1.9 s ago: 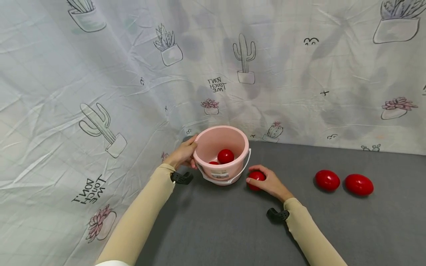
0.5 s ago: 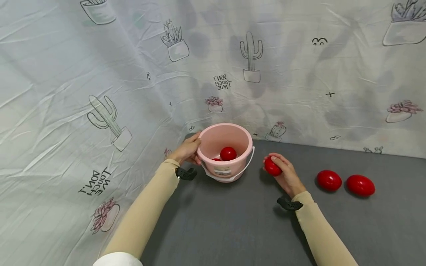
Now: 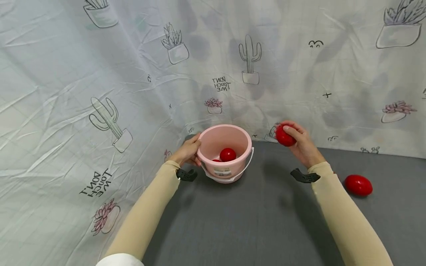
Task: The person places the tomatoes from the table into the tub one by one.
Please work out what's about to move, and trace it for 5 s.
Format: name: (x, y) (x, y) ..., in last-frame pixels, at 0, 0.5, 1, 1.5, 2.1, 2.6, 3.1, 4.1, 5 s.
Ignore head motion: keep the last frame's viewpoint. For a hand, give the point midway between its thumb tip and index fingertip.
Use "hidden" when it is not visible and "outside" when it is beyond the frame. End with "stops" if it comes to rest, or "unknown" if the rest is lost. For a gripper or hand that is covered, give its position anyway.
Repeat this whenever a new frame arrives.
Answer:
red tomato: (286, 135) (276, 110) (244, 111) (223, 119) (213, 136) (219, 146) (221, 148) (237, 151) (237, 151)
right hand: (281, 126) (266, 102) (231, 104) (211, 113) (200, 132) (206, 145) (209, 150) (203, 142) (239, 111)

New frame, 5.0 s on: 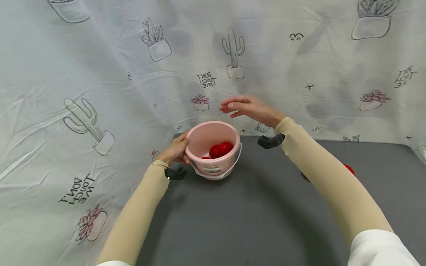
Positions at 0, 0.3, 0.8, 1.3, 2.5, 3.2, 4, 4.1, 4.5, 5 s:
red tomato: (313, 169) (313, 169) (313, 169) (313, 169) (309, 166) (316, 166) (299, 155) (298, 149) (293, 123) (260, 103)
right hand: (225, 106) (282, 88) (324, 113) (325, 139) (305, 161) (311, 159) (298, 149) (295, 142) (288, 114) (254, 93)

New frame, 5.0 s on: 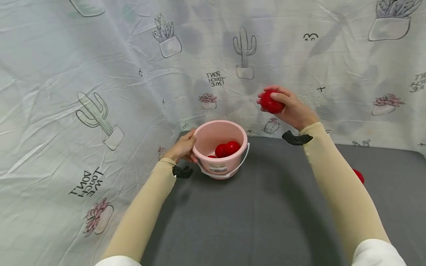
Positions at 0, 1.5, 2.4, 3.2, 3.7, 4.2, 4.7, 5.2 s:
red tomato: (272, 102) (211, 136) (215, 142) (212, 146) stops
right hand: (265, 92) (198, 134) (203, 145) (201, 119) (201, 124) (250, 118) (364, 140) unknown

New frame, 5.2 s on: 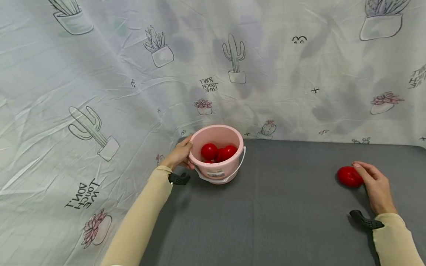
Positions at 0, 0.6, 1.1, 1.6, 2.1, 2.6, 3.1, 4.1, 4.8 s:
red tomato: (349, 177) (351, 173) (356, 174) (347, 147) (308, 110) (252, 100) (208, 118) (202, 137) hidden

